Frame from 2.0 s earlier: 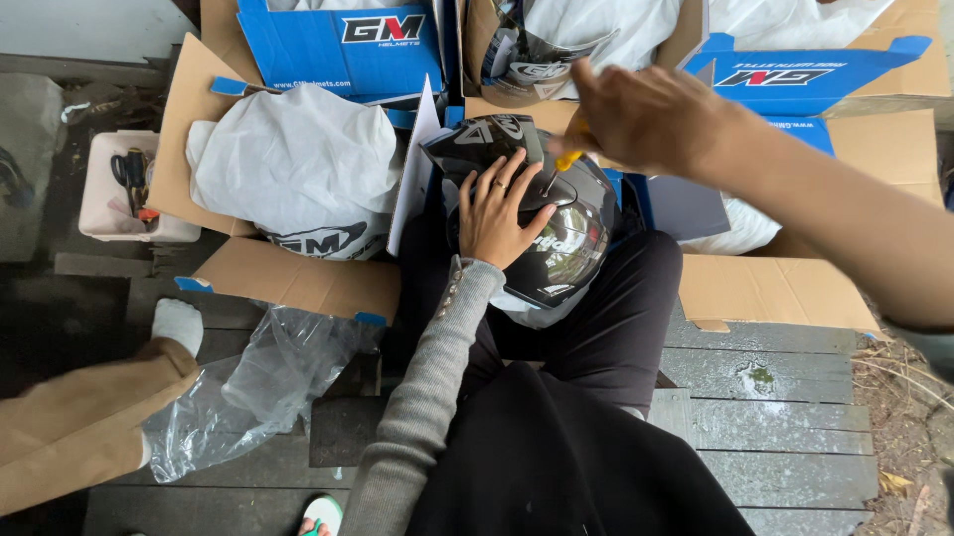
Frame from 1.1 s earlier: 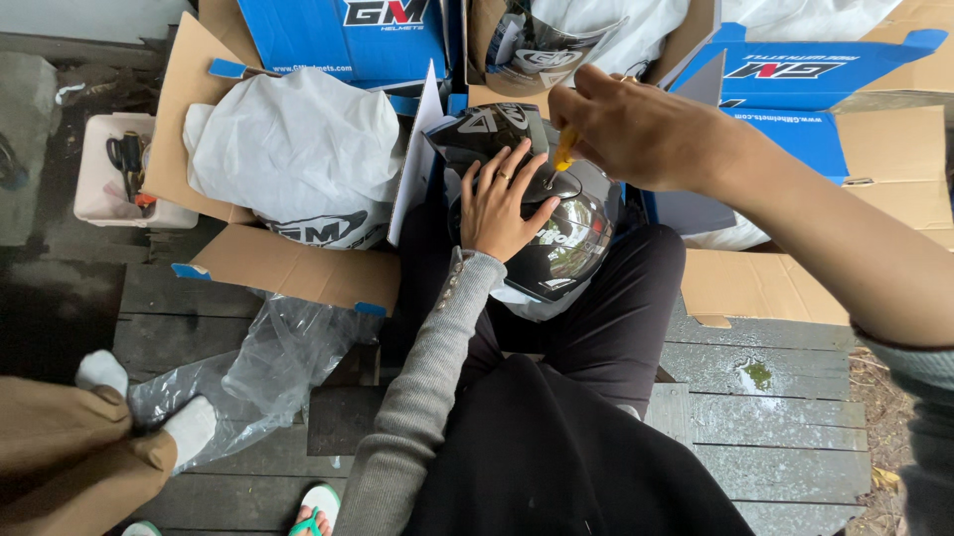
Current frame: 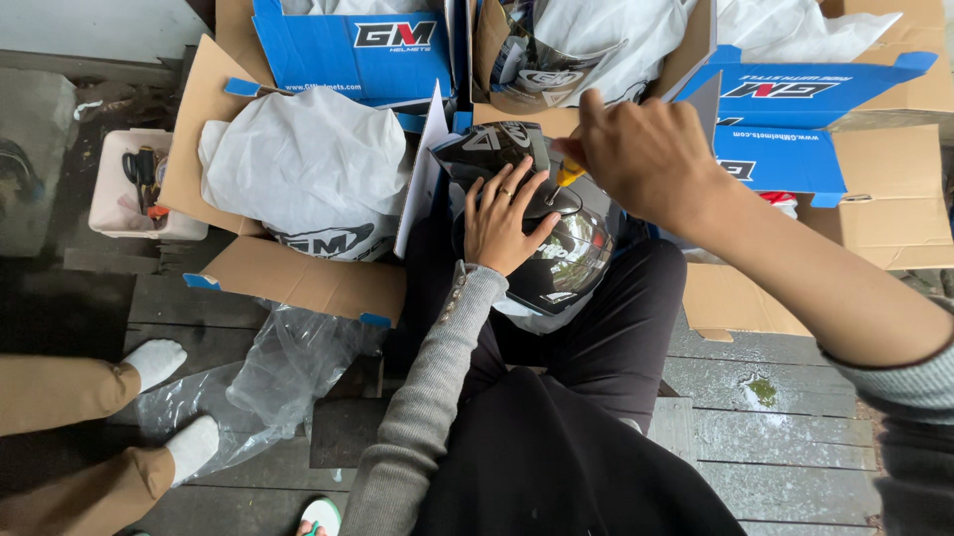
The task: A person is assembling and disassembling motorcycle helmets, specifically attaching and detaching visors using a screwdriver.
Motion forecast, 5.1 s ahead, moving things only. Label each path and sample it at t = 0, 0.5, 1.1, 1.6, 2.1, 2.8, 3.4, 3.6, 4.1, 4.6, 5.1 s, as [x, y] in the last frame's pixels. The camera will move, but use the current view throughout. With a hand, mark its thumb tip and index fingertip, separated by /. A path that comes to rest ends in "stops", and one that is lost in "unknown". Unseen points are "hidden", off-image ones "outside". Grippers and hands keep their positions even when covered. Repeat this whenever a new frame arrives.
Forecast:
right hand: [557, 156]/[608, 143] [559, 165]/[601, 145] [560, 173]/[575, 153] [557, 176]/[569, 157] [569, 174]/[568, 163] [565, 175]/[584, 140] [566, 171]/[601, 146] [559, 197]/[569, 178] [566, 185]/[563, 168] [565, 185]/[575, 170] [565, 178]/[592, 142]

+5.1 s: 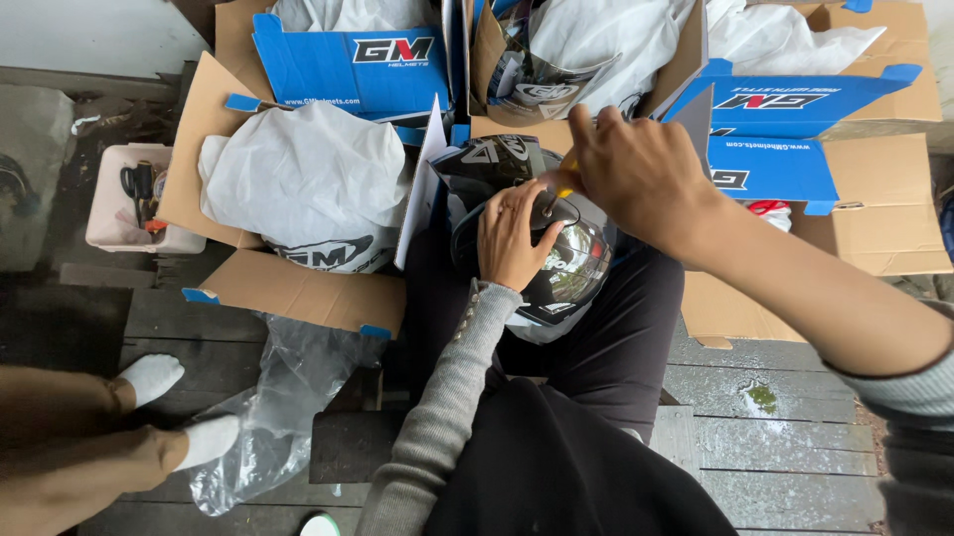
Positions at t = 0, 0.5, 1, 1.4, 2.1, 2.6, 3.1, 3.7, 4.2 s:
yellow-handled screwdriver: [566, 182] [574, 178] [565, 182] [568, 183] [578, 161] [583, 172] [641, 220] [649, 214] hidden
black visor side cover: [556, 211] [556, 211] [556, 211] [556, 211] [556, 211] [556, 211] [556, 211] [556, 211] [536, 203]
left hand: [564, 230]/[547, 192] [556, 227]/[550, 209] [550, 219]/[552, 207] [553, 217]/[550, 211] [561, 219]/[550, 195] [561, 227]/[538, 186] [556, 231]/[528, 177] [550, 232]/[518, 184] [555, 237]/[510, 180]
right hand: [564, 188]/[590, 152] [564, 155]/[608, 137] [570, 171]/[574, 143] [559, 184]/[561, 141] [570, 176]/[576, 117] [554, 187]/[549, 174] [546, 226]/[554, 216] [544, 226]/[545, 205] [552, 239]/[550, 194]

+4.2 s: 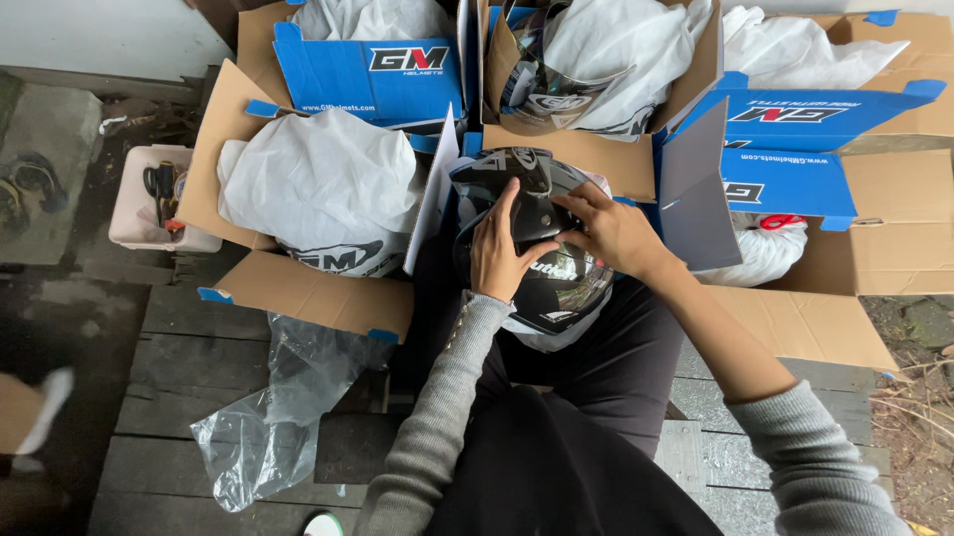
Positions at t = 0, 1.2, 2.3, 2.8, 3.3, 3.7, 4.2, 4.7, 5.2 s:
yellow-handled screwdriver: hidden [633, 279] [710, 245] [654, 243] [630, 216] [606, 190] [581, 182] [656, 120] [640, 155]
clear visor with printed film: [496, 173] [496, 173] [496, 173] [496, 173] [496, 173] [495, 179] [491, 173] [526, 20] [514, 35]
black visor side cover: [541, 219] [544, 214] [658, 192] [621, 235] [619, 245] stops
left hand: [563, 249]/[519, 192] [545, 238]/[529, 198] [529, 241]/[509, 191] [528, 235]/[509, 187] [527, 237]/[513, 193] [533, 246]/[526, 206] [541, 250]/[542, 216] stops
right hand: [560, 250]/[559, 206] [560, 231]/[559, 203] [657, 204]/[662, 196] [610, 256]/[600, 231] [609, 232]/[611, 206] [542, 150]/[550, 169] [528, 151]/[538, 159] [592, 40]/[595, 51] [545, 83]/[542, 72]

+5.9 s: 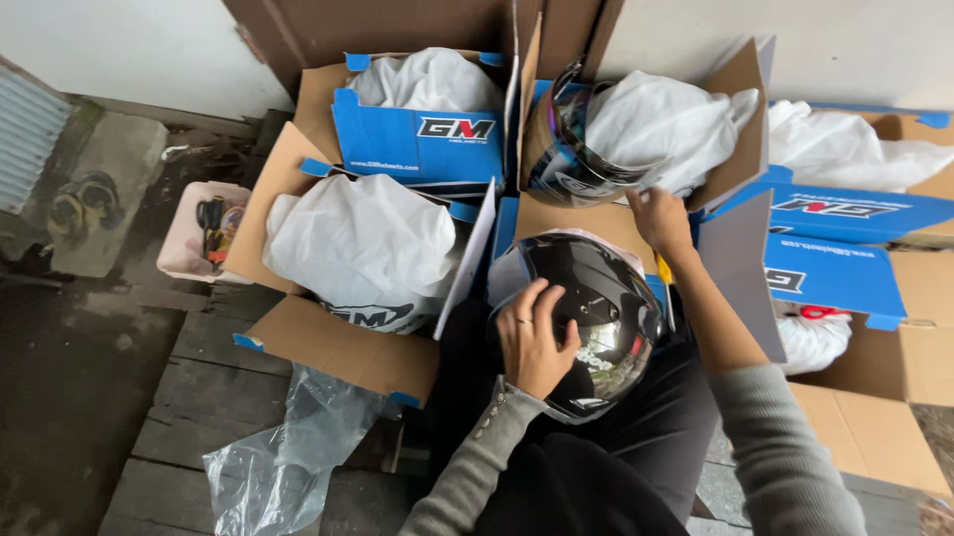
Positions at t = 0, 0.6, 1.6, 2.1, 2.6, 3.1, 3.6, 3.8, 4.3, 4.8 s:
glossy black helmet: [577, 322] [579, 302] [600, 288] [591, 288] [586, 279] stops
yellow-handled screwdriver: [663, 270] [678, 339] [704, 370] [703, 396] [650, 385] [715, 385] [684, 373] [682, 370] [686, 309] [686, 328]
black visor side cover: hidden hidden hidden hidden hidden hidden hidden [659, 313] [673, 260] [657, 260]
left hand: [572, 328]/[558, 295] [551, 277]/[514, 277] [509, 249]/[517, 251] [525, 229]/[515, 230] [580, 264]/[548, 228] [602, 292]/[566, 241] stops
right hand: [622, 200]/[630, 205] [639, 261]/[642, 295] [696, 292]/[671, 301] [671, 329]/[665, 303] [629, 318]/[627, 296] [670, 316]/[676, 317] [639, 327]/[663, 323] [644, 320]/[653, 314] [673, 249]/[685, 244] [677, 271]/[681, 272]

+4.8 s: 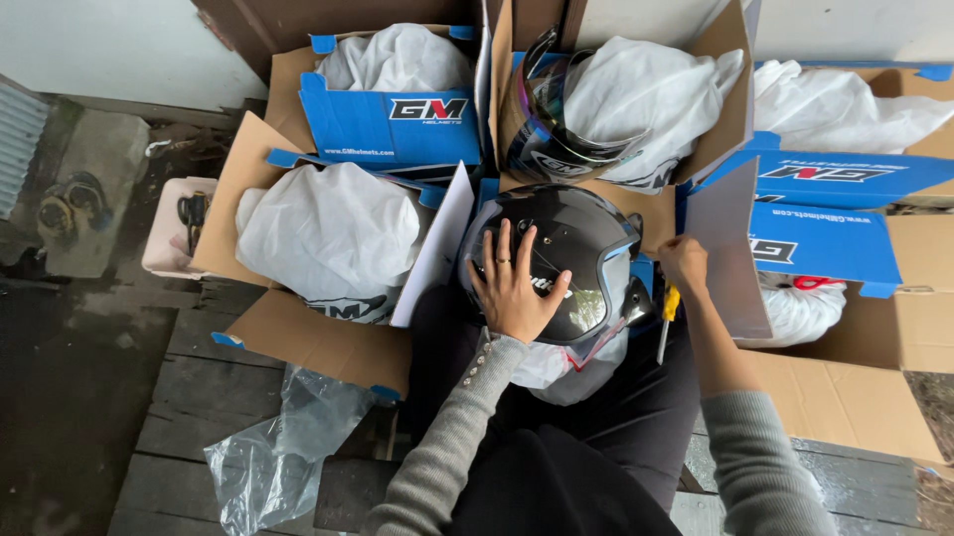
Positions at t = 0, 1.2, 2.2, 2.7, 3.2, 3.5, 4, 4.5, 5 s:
glossy black helmet: [550, 266] [539, 275] [532, 274] [546, 273] [546, 274] [543, 272] [540, 276] stops
yellow-handled screwdriver: [669, 307] [638, 301] [621, 309] [640, 308] [661, 308] [673, 307] [624, 299] [579, 239] [549, 240]
black visor side cover: [637, 238] [563, 252] [544, 253] [555, 256] stops
left hand: [574, 277]/[536, 228] [576, 294]/[515, 237] [576, 287]/[516, 232] [578, 282]/[523, 228] [578, 284]/[517, 229] [580, 285]/[520, 232] [585, 283]/[520, 231] [579, 285]/[547, 236] [579, 284]/[546, 236]
right hand: [659, 249]/[664, 249] [569, 249]/[562, 228] [560, 235]/[563, 227] [639, 309]/[636, 301] [640, 307]/[638, 295] [612, 244]/[617, 230] [549, 246]/[555, 240] [610, 160]/[602, 158] [561, 173]/[557, 173]

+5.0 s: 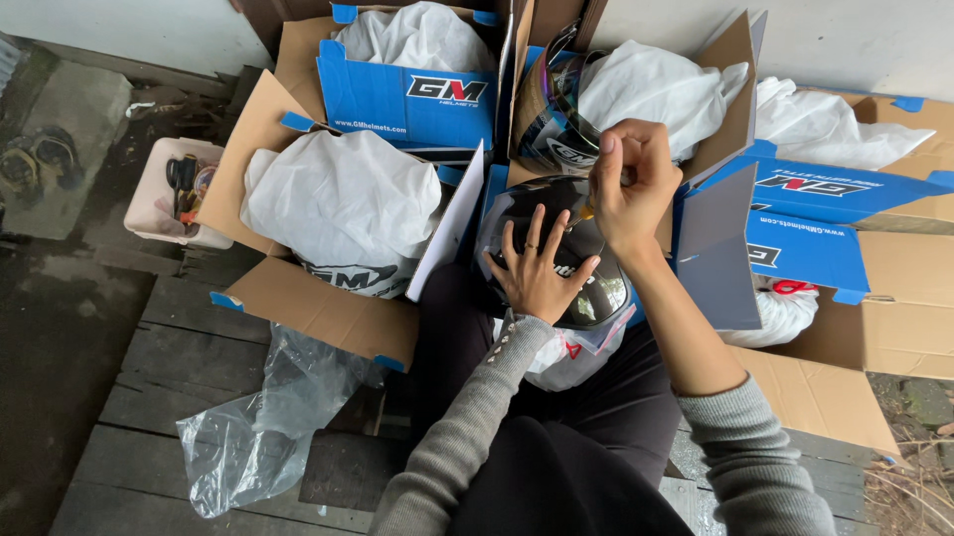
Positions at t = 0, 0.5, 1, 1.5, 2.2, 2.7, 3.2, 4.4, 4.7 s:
yellow-handled screwdriver: [590, 210] [580, 211] [597, 206] [596, 194] stops
left hand: [596, 266]/[571, 216] [596, 267]/[568, 216] [597, 267]/[555, 215] [602, 265]/[551, 214] [600, 264]/[539, 217] [586, 258]/[550, 219] stops
right hand: [611, 145]/[604, 146] [586, 218]/[580, 204] [597, 200]/[603, 168] [606, 196]/[594, 173] [580, 163]/[645, 168] [577, 172]/[620, 157] [611, 168]/[637, 174] [593, 191]/[617, 180] [594, 199]/[583, 175]

